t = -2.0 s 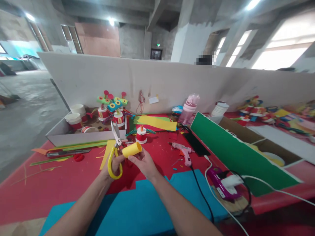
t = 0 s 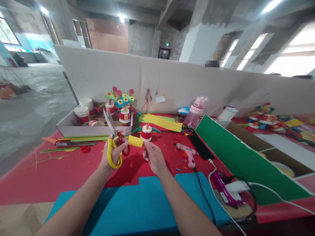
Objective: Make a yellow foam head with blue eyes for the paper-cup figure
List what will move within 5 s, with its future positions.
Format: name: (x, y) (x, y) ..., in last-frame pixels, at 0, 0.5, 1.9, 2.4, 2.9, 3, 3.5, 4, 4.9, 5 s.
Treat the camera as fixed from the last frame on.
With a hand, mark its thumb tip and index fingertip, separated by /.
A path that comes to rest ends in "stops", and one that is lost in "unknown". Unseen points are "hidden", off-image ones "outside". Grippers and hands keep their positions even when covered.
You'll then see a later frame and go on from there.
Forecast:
yellow foam tube: (136, 142) (157, 137) (158, 137) (158, 137) (158, 137) (158, 137) (158, 137) (157, 138) (154, 137) (149, 139)
scissors with yellow and red handles: (115, 136) (134, 144) (137, 148) (137, 148) (138, 148) (138, 148) (137, 148) (137, 149) (132, 145) (125, 139)
left hand: (129, 142)/(123, 131) (131, 154)/(136, 144) (131, 155)/(135, 149) (132, 156)/(136, 149) (132, 155)/(136, 148) (131, 156)/(136, 148) (131, 156)/(136, 149) (132, 155)/(136, 149) (130, 152)/(134, 143) (129, 145)/(128, 136)
right hand: (146, 142)/(142, 143) (159, 137)/(155, 139) (157, 138)/(155, 138) (158, 138)/(155, 138) (157, 138)/(155, 138) (157, 138)/(154, 137) (157, 138)/(154, 138) (156, 139)/(153, 138) (157, 138)/(153, 138) (154, 139)/(150, 138)

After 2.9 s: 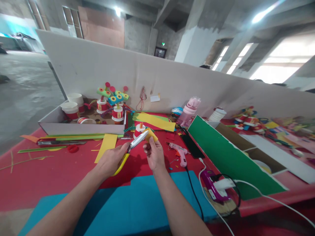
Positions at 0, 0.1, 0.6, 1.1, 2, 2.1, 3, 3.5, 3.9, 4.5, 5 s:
yellow foam tube: (152, 136) (151, 136) (152, 136) (150, 137) (148, 136) (143, 138) (129, 153) (127, 163) (129, 143) (129, 143) (145, 138)
scissors with yellow and red handles: (130, 147) (130, 148) (130, 148) (130, 148) (125, 144) (117, 138) (114, 140) (122, 145) (111, 137) (115, 139) (119, 140)
left hand: (124, 155)/(129, 147) (123, 155)/(129, 147) (123, 155)/(128, 149) (124, 155)/(128, 148) (122, 151)/(126, 142) (121, 144)/(121, 135) (122, 148)/(123, 136) (128, 155)/(130, 142) (124, 144)/(120, 132) (127, 147)/(123, 135) (122, 146)/(123, 137)
right hand: (151, 137)/(148, 137) (151, 137)/(148, 136) (151, 138)/(148, 137) (149, 138)/(146, 137) (150, 137)/(147, 137) (147, 139)/(144, 137) (134, 152)/(132, 146) (129, 161)/(130, 149) (140, 141)/(136, 147) (137, 144)/(137, 143) (147, 139)/(145, 138)

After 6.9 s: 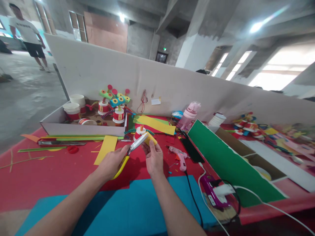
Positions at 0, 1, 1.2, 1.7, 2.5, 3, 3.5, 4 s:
right hand: (151, 141)/(150, 138) (157, 139)/(149, 138) (154, 139)/(151, 138) (153, 140)/(150, 137) (152, 141)/(149, 137) (153, 140)/(150, 136) (152, 141)/(149, 137) (157, 138)/(149, 139)

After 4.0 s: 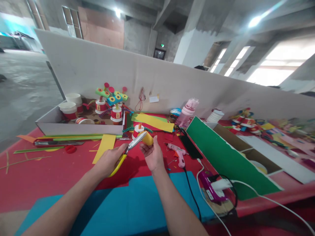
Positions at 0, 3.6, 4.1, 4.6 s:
yellow foam tube: (148, 139) (150, 136) (158, 132) (151, 137)
scissors with yellow and red handles: (127, 149) (127, 148) (84, 162) (77, 162)
left hand: (121, 158)/(128, 148) (122, 157)/(128, 148) (78, 167)/(85, 159) unknown
right hand: (155, 136)/(147, 137) (152, 137)/(149, 135) (161, 134)/(161, 134) (156, 136)/(154, 137)

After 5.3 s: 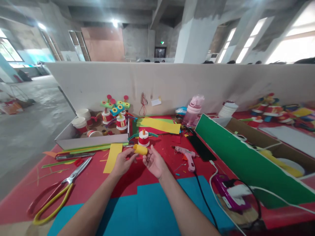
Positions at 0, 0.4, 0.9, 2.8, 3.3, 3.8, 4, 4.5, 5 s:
yellow foam tube: (141, 150) (140, 149) (137, 152) (144, 152) (145, 153) (144, 152) (141, 155) (140, 155) (139, 158)
scissors with yellow and red handles: (70, 179) (70, 179) (70, 179) (70, 179) (77, 180) (83, 181) (86, 181) (111, 173) (115, 170)
left hand: (138, 154)/(137, 154) (137, 152)/(137, 154) (135, 155)/(135, 149) (87, 167)/(90, 161) unknown
right hand: (151, 145)/(145, 148) (143, 150)/(142, 150) (140, 154)/(141, 152) (144, 150)/(143, 144) (146, 151)/(146, 148) (145, 151)/(144, 145) (142, 154)/(140, 148) (140, 154)/(139, 147) (139, 156)/(137, 148)

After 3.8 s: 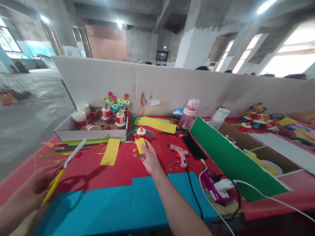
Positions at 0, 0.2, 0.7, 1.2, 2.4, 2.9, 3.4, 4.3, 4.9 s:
yellow foam tube: (141, 146) (138, 148) (137, 148) (136, 150) (135, 151) (136, 152) (136, 152) (138, 150) (138, 153)
scissors with yellow and red handles: (85, 165) (87, 165) (112, 159) (115, 158) (115, 159) (116, 159) (116, 159) (83, 165) (59, 169)
right hand: (142, 145)/(141, 140) (139, 147)/(137, 142) (137, 147)/(136, 142) (136, 149)/(135, 142) (135, 149)/(134, 143) (136, 149)/(134, 143) (136, 149)/(134, 143) (136, 152)/(135, 150) (136, 154)/(137, 154)

